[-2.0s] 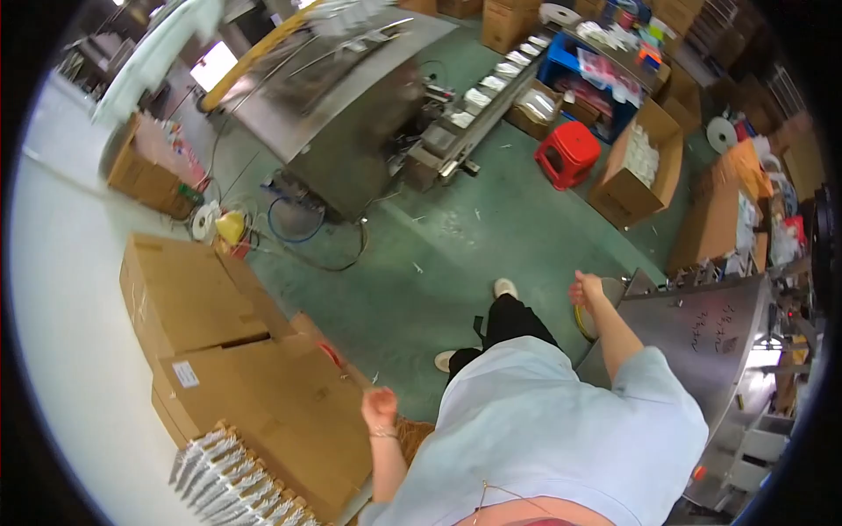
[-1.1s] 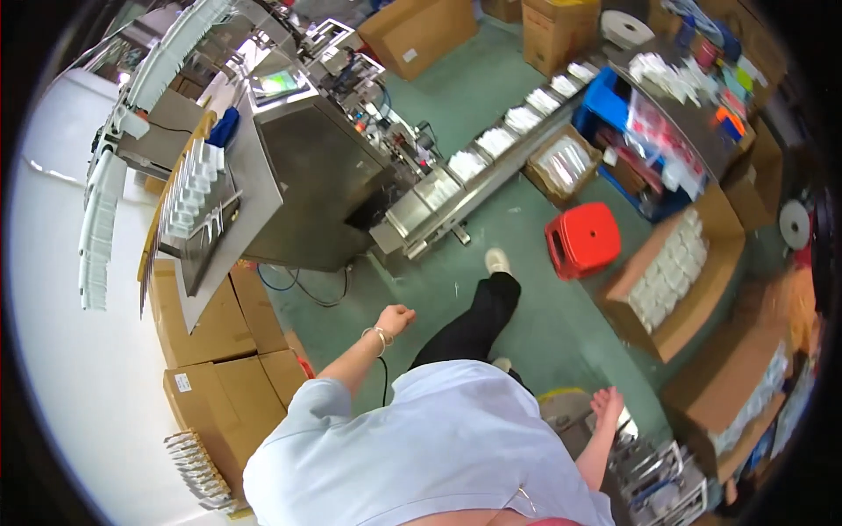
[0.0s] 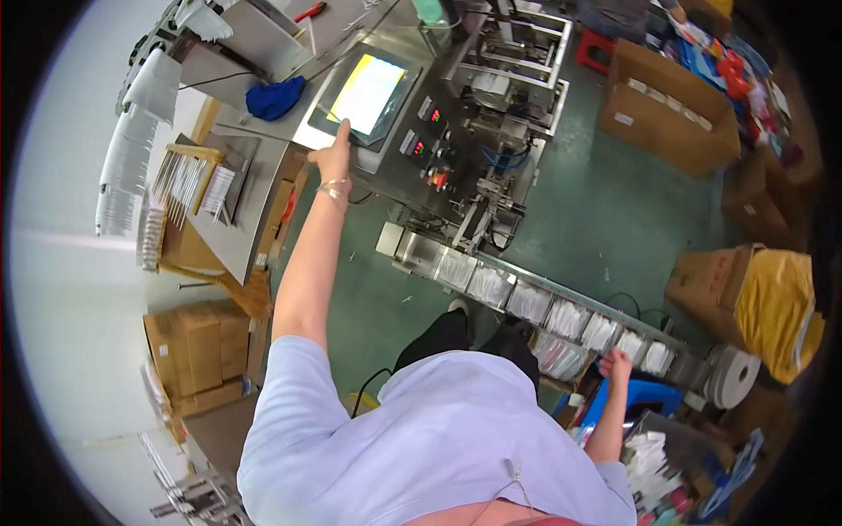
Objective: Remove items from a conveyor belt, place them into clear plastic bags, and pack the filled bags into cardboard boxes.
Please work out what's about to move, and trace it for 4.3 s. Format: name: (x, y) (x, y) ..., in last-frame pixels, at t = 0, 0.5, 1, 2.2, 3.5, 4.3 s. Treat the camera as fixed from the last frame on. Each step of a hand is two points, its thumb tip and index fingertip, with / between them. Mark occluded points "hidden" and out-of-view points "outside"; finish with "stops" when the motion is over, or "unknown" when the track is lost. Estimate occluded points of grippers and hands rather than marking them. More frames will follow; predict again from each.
left hand: (348, 121)/(317, 152) (343, 130)/(310, 175) (334, 122)/(312, 164) (440, 181)/(390, 175) (442, 187)/(402, 215) (428, 194)/(391, 219)
right hand: (617, 345)/(613, 350) (566, 177)/(566, 176) (438, 206)/(434, 194) (529, 261)/(529, 265) (316, 121)/(309, 87) outside

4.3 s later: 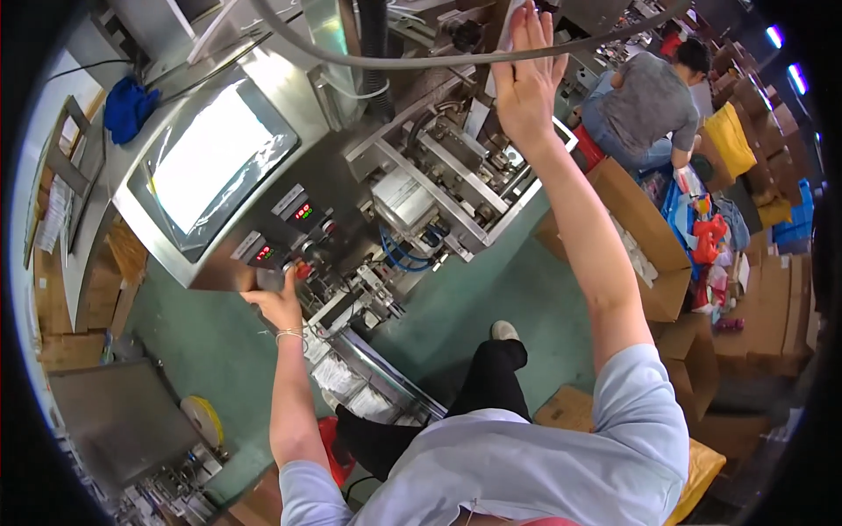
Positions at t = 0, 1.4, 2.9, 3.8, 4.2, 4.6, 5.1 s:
small white paper packet: hidden hidden (294, 347) (300, 335) (300, 334) (298, 338) (322, 351)
strip of white packets: hidden hidden hidden (419, 256) (416, 250) (410, 249) (510, 377)
left hand: (291, 270)/(240, 285) (319, 419)/(307, 420) (299, 341)/(297, 339) (305, 325)/(310, 320) (306, 324)/(310, 318) (302, 328)/(307, 323) (305, 331)/(309, 327)
right hand: (498, 58)/(520, 14) (372, 195)/(369, 205) (429, 244)/(422, 231) (431, 264)/(421, 261) (425, 250)/(418, 245) (429, 258)/(418, 251) (507, 384)/(522, 381)

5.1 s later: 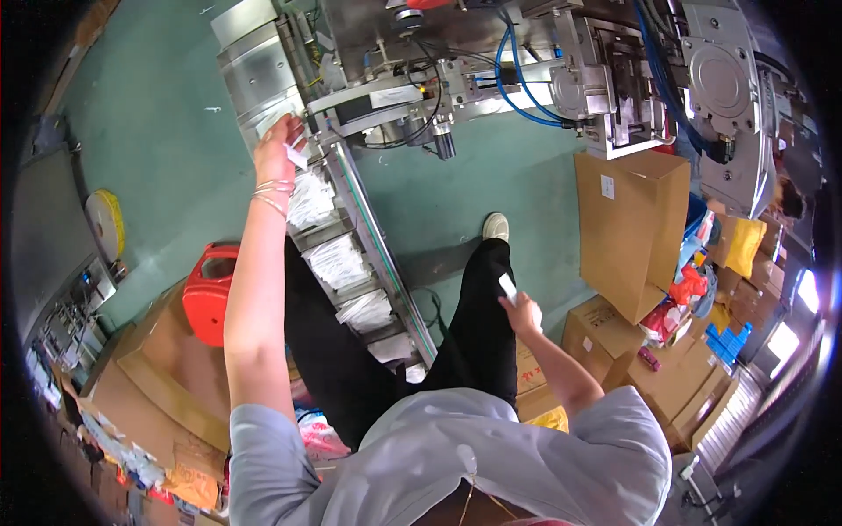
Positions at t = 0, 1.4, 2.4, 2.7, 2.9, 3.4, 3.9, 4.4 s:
small white paper packet: (296, 158) (250, 166) (521, 328) (609, 332) hidden (666, 429) (647, 437) (576, 505)
strip of white packets: (509, 289) (508, 288) (636, 327) (667, 340) (674, 333) (630, 462) hidden hidden
flat white paper packet: (392, 96) hidden (551, 209) (614, 269) (633, 288) (642, 469) hidden hidden
left hand: (283, 119)/(291, 115) (265, 157)/(260, 152) (587, 310)/(586, 267) (649, 304)/(650, 284) unknown
right hand: (503, 296)/(518, 301) (502, 299)/(516, 303) (648, 300)/(629, 293) (681, 319)/(670, 307) (689, 315)/(682, 307) (625, 463)/(632, 466) (623, 451)/(623, 447) (577, 500)/(573, 511)

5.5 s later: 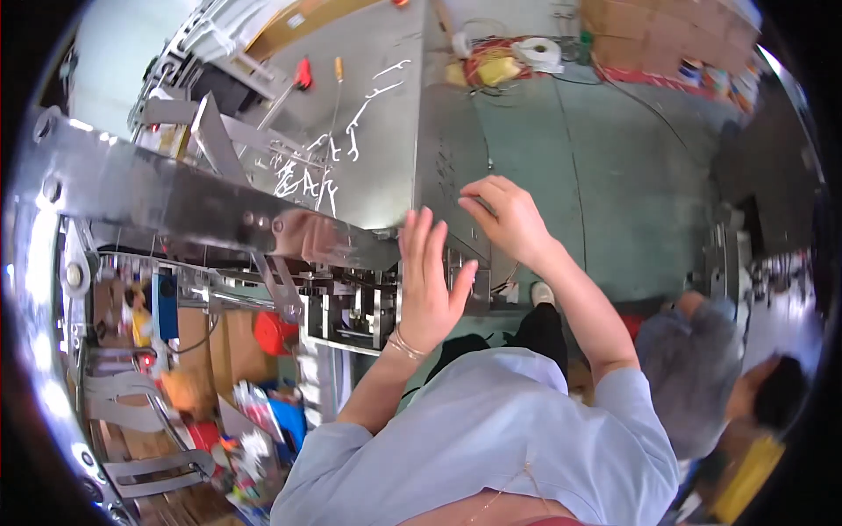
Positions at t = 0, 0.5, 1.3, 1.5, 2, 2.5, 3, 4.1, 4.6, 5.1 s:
yellow-handled metal pick tool: (338, 76) (340, 58) (286, 88) (291, 96) (305, 115) (249, 223) (199, 187) (353, 71) (353, 71) hidden
left hand: (472, 266)/(451, 231) (449, 207)/(420, 188) (413, 180)/(403, 178) (409, 176)/(396, 175) (421, 173)/(397, 169) (413, 169)/(396, 174) (390, 166)/(370, 170) (403, 182)/(395, 182) (476, 349)/(472, 347) (552, 438)/(557, 428)
right hand: (471, 202)/(474, 193) (361, 77)/(351, 76) (329, 83)/(309, 94) (333, 87)/(317, 97) (341, 98)/(338, 94) (283, 227)/(254, 227) (238, 154)/(227, 138) (391, 31)/(389, 16) (457, 355)/(452, 360) (333, 353)/(321, 348)

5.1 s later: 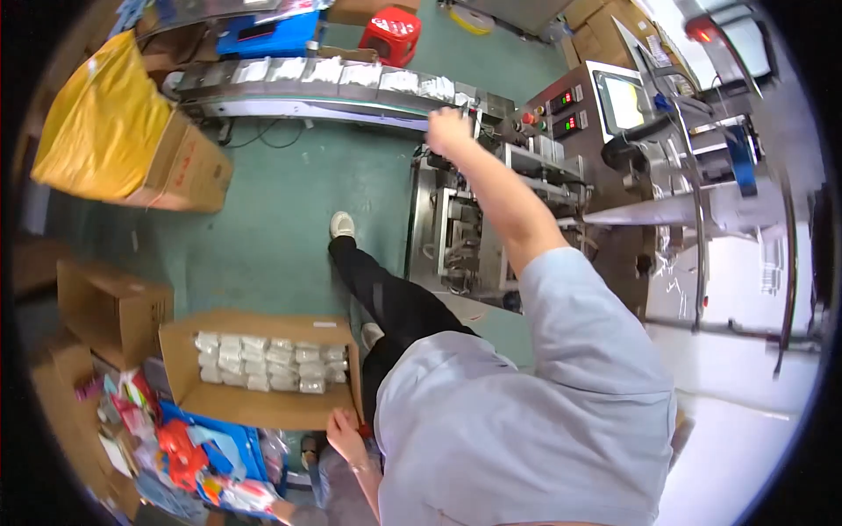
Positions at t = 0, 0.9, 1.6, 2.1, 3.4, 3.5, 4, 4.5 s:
left hand: (338, 410)/(348, 411) (218, 200)/(221, 209) (251, 63)/(247, 71) (296, 81)/(292, 89) (305, 151)/(304, 124) (304, 150)/(309, 120) (310, 147)/(316, 119) (309, 144)/(316, 116)
right hand: (434, 137)/(438, 120) (523, 126)/(530, 124) (516, 173)/(526, 172) (522, 180)/(528, 173) (443, 210)/(459, 215) (451, 210)/(462, 214) (454, 222)/(463, 222) (451, 226)/(460, 225)

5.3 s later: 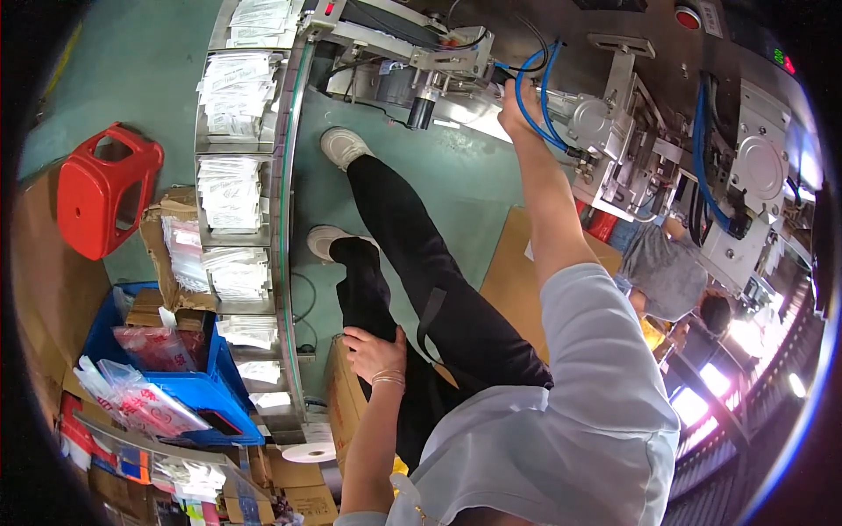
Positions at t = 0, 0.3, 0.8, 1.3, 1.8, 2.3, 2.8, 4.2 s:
strip of white printed packets: hidden hidden (528, 145) (431, 281) (440, 264) (441, 234) (374, 46) (505, 120)
flat white paper packet: hidden hidden hidden hidden (308, 13) (230, 1) (232, 74) (426, 69)
right hand: (511, 105)/(515, 89) (512, 98)/(516, 83) (506, 128)/(507, 121) (394, 284)/(408, 282) (410, 262)/(424, 265) (412, 236)/(434, 236) (301, 55)/(330, 35) (478, 70)/(488, 74)

